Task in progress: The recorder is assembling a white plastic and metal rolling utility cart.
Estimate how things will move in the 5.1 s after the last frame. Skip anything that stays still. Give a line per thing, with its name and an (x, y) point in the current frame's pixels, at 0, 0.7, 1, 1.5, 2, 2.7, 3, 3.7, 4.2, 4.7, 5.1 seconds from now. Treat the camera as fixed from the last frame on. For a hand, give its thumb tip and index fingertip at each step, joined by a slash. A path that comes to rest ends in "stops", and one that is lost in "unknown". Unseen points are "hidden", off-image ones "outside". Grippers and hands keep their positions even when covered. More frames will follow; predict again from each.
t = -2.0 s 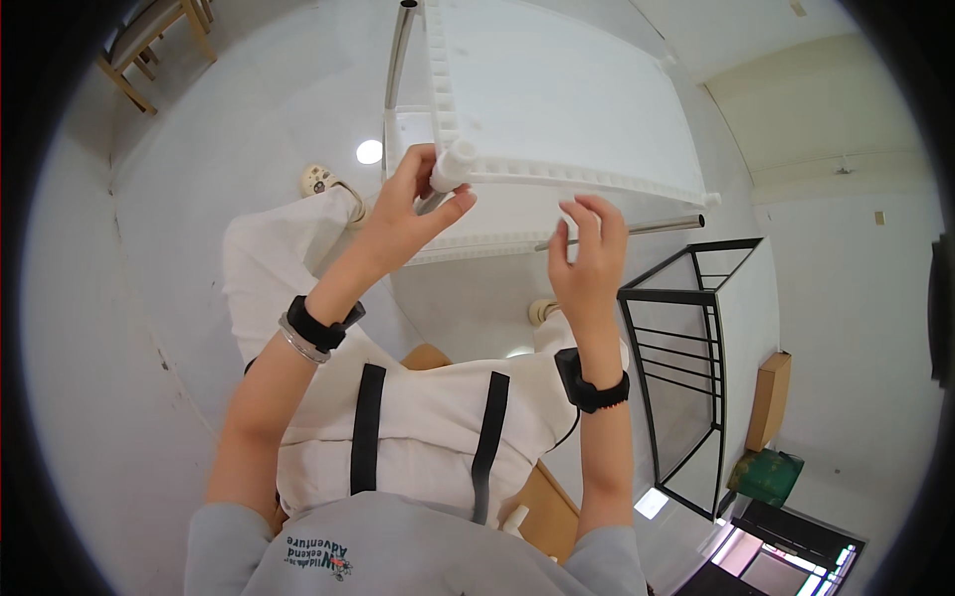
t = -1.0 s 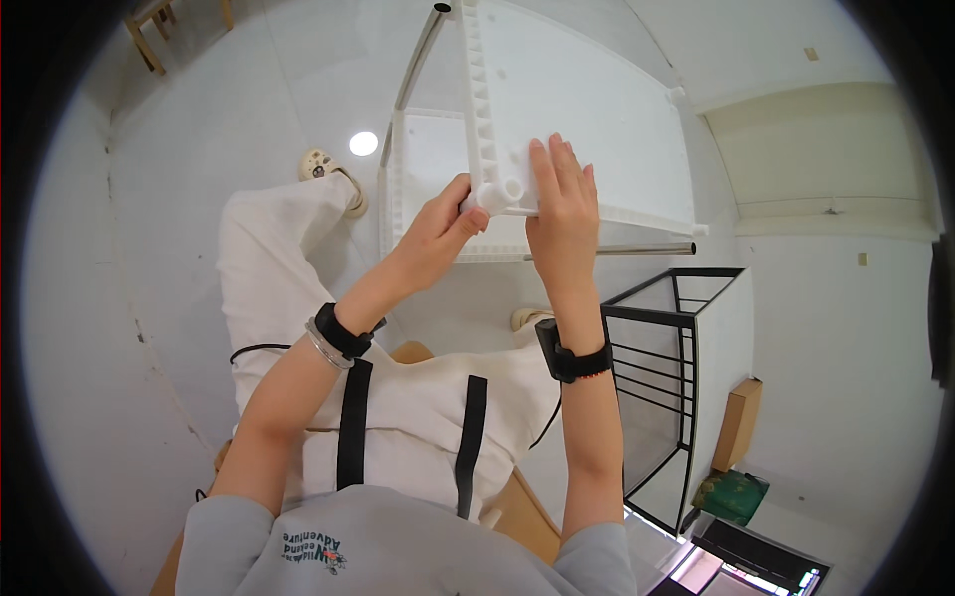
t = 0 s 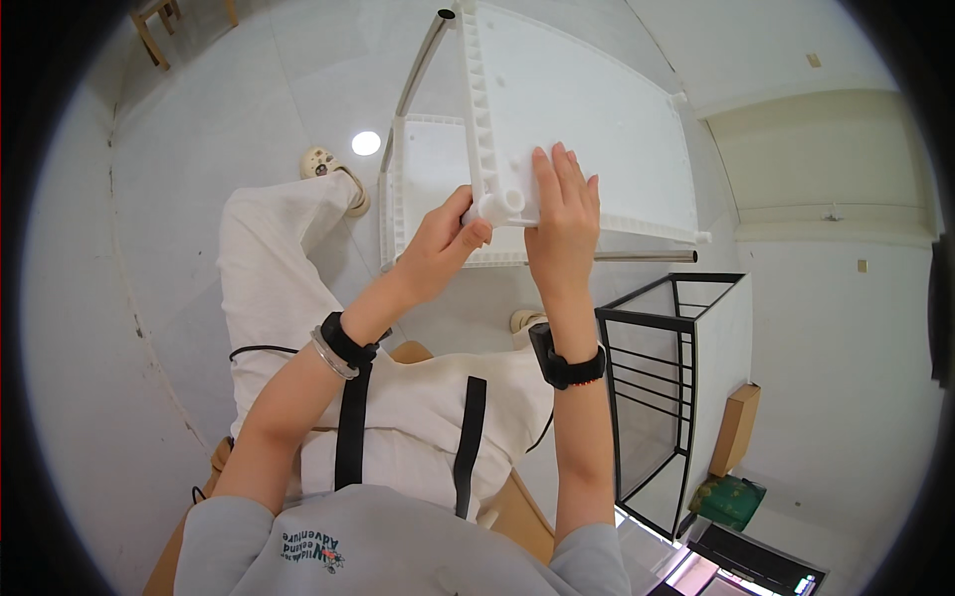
white utility cart frame: (500, 176) (491, 180) (488, 182) (482, 180) (475, 179) (499, 180) (517, 191) (514, 193) (513, 202) stops
white plastic shelf tray: (575, 127) (570, 128) (567, 129) (569, 128) (567, 120) (573, 133) (585, 134) (581, 137) (587, 156) (590, 167) (588, 166)
left hand: (490, 221)/(495, 209) (485, 225)/(491, 199) (485, 227)/(490, 205) (507, 227)/(499, 196) (499, 217)/(502, 198) (485, 220)/(488, 190) (489, 234)/(480, 185) (456, 198)/(479, 202) (488, 230)/(472, 266) (502, 257)/(493, 278) (495, 254)/(474, 282)

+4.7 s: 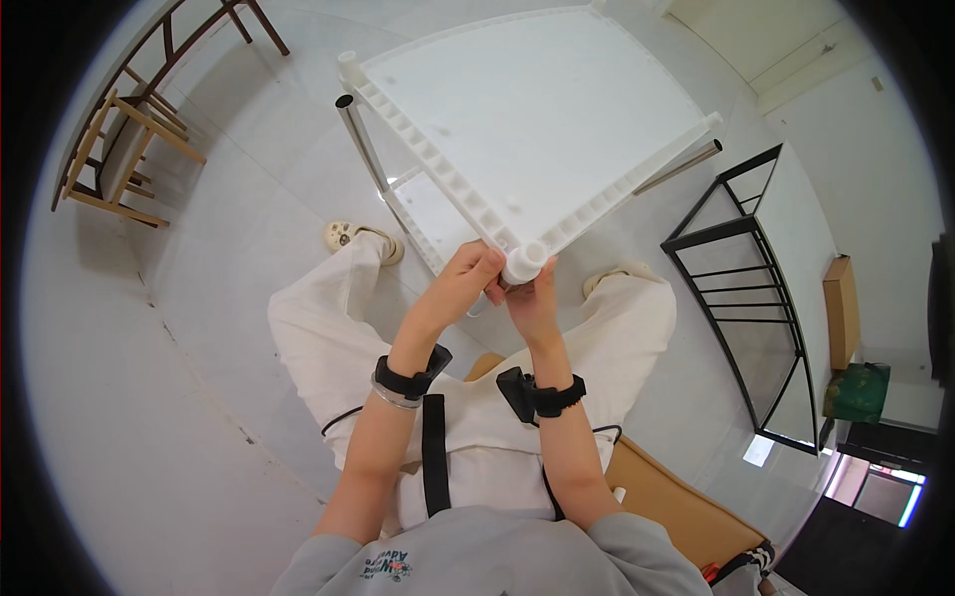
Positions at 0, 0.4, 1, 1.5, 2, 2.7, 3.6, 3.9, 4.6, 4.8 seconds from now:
white utility cart frame: (485, 194) (490, 193) (495, 188) (494, 194) (496, 197) (496, 197) (501, 197) (501, 211) (478, 214) (468, 215)
left hand: (493, 248)/(506, 270) (490, 248)/(491, 281) (492, 257)/(503, 284) (494, 258)/(517, 288) (506, 264)/(521, 292) (513, 263)/(522, 295) (517, 270)/(531, 276) (540, 285)/(560, 277) (537, 273)/(548, 244) (520, 255)/(555, 272)
right hand: (557, 256)/(496, 258) (552, 259)/(496, 259) (553, 263)/(504, 248) (561, 268)/(493, 274) (570, 268)/(509, 260) (567, 275)/(509, 261) (582, 265)/(538, 256) (641, 231)/(610, 217) (607, 196)/(592, 173) (606, 206)/(597, 168)

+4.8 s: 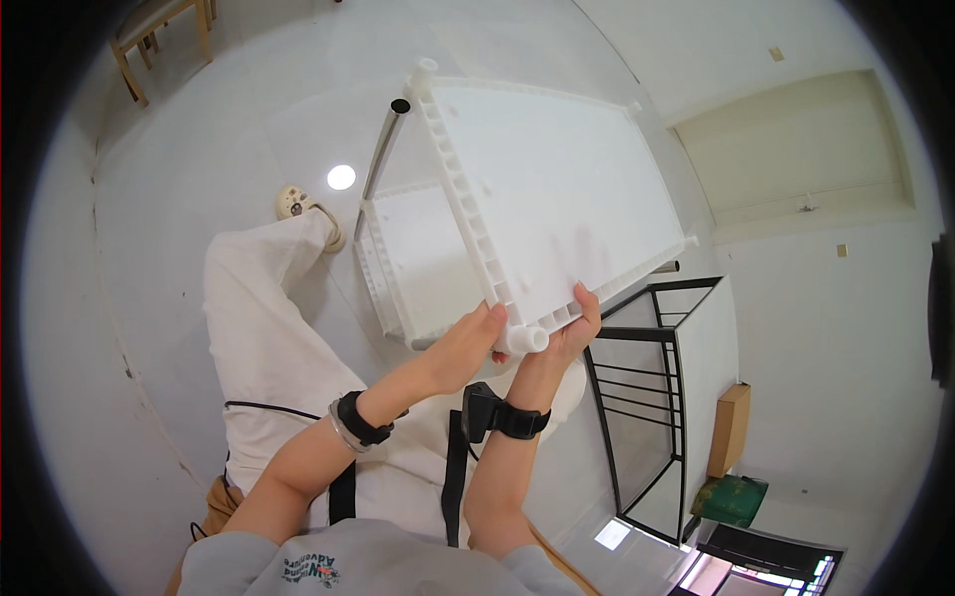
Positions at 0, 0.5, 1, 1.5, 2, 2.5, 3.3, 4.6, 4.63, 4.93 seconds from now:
white utility cart frame: (455, 246) (453, 241) (456, 241) (451, 249) (456, 250) (460, 241) (511, 253) (468, 203) (468, 206) (472, 218)
white plastic shelf tray: (552, 194) (590, 197) (599, 201) (573, 216) (576, 204) (579, 214) (651, 229) (565, 249) (565, 253) (564, 269)
left hand: (498, 303)/(511, 327) (505, 330)/(520, 346) (508, 337)/(517, 358) (507, 311)/(524, 333) (384, 179)/(379, 152) (373, 193)/(383, 182) (414, 226)/(418, 215) (421, 239)/(426, 230) (420, 246)/(425, 237) (418, 277)/(422, 266)
right hand: (577, 288)/(577, 252) (591, 318)/(593, 275) (597, 327)/(593, 282) (587, 305)/(594, 273) (513, 357)/(522, 318) (492, 317)/(490, 332) (627, 347)/(621, 360) (501, 320)/(498, 316) (500, 319)/(497, 313) (494, 324)/(495, 315)

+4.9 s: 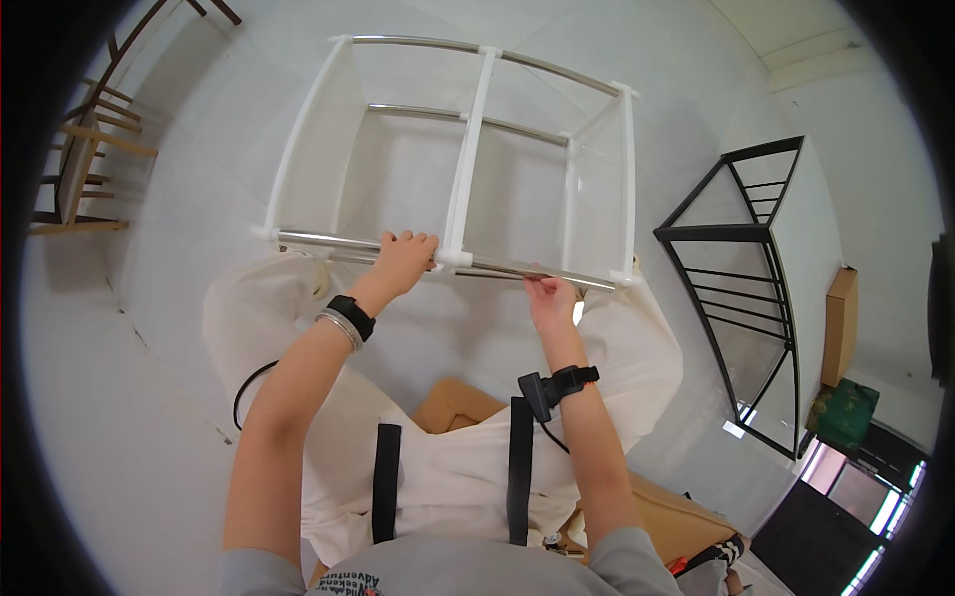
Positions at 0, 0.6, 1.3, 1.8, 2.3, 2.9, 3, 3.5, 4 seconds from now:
white utility cart frame: (466, 167) (465, 179) (486, 208) (492, 215) stops
white plastic shelf tray: (606, 186) (602, 186) (617, 167) (625, 193) (625, 203) stops
left hand: (430, 265)/(429, 251) (408, 284)/(386, 276) (490, 322)/(483, 307) (526, 303)/(509, 301) (515, 310)/(501, 307) (547, 296)/(524, 260) (548, 295)/(537, 259) (536, 298)/(541, 280) (517, 309)/(527, 274)
right hand: (542, 280)/(541, 266) (548, 273)/(539, 270) (614, 251)/(626, 262) (608, 252)/(617, 256) (607, 246)/(611, 247) (607, 250)/(614, 254) (605, 250)/(611, 256) stops

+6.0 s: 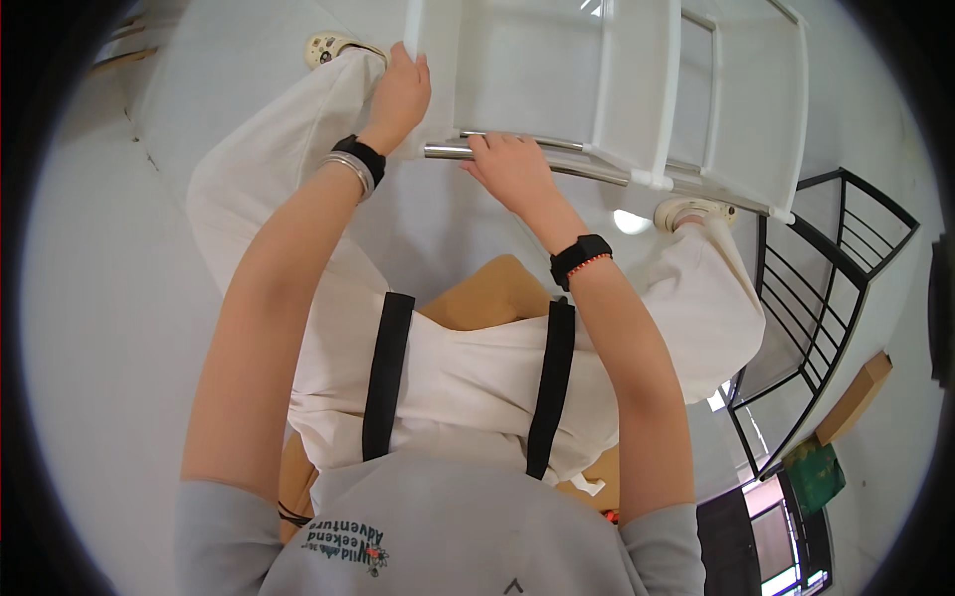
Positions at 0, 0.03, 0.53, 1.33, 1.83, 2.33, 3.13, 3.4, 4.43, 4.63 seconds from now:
white utility cart frame: (627, 89) (627, 92) (627, 113) (622, 125) (624, 58) (624, 72) (611, 79) stops
white plastic shelf tray: (430, 60) (431, 61) (431, 57) (427, 66) (436, 26) (433, 45) (425, 57) stops
chrome metal pole: (530, 161) (530, 163) (532, 164) (526, 168) (539, 182) (526, 177) (533, 173) (535, 175) (525, 173) (527, 171)
left hand: (424, 63)/(405, 57) (424, 64)/(406, 60) (426, 98)/(399, 102) (420, 91)/(401, 100) (427, 109)/(406, 109) (420, 101)/(401, 106) stops
right hand: (465, 164)/(483, 151) (464, 164)/(480, 151) (480, 155)/(483, 156) (479, 161)/(477, 162) (468, 181)/(480, 176) (465, 171)/(469, 172) (466, 169)/(470, 165) (453, 178)/(466, 176) (455, 158)/(456, 162) (475, 153)/(478, 158)

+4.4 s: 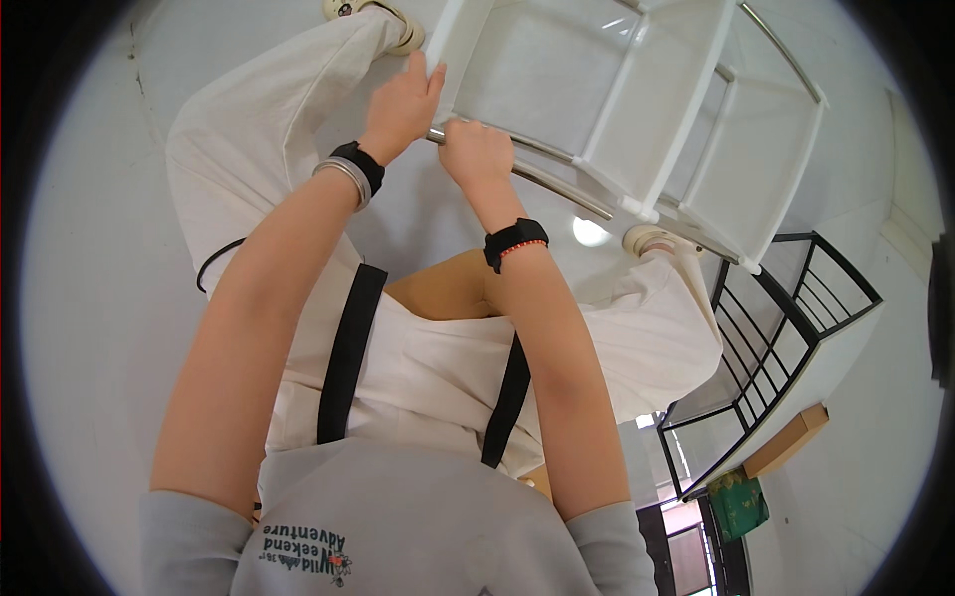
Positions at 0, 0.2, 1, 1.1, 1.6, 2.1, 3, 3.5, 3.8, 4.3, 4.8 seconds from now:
chrome metal pole: (524, 170) (527, 169) (530, 161) (534, 162) (520, 168) (521, 174) (536, 175) (534, 176) (542, 179) (536, 178) (532, 179)
left hand: (444, 70)/(419, 73) (446, 70)/(423, 72) (449, 71)/(425, 74) (450, 71)/(427, 73) (439, 68)/(417, 71) (443, 73)/(422, 74) (455, 81)/(433, 83) (457, 83)/(434, 84) (460, 85)/(437, 85) (454, 83)/(434, 80) (449, 82)/(428, 81)
right hand: (458, 139)/(458, 142) (480, 139)/(482, 144) (508, 159)/(513, 159) (507, 160)/(513, 161) (520, 168)/(529, 168) (520, 173)/(530, 177) (449, 144)/(456, 143) (443, 155)/(450, 148) (449, 158)/(450, 157) (453, 149)/(455, 153) (451, 142)/(453, 145)

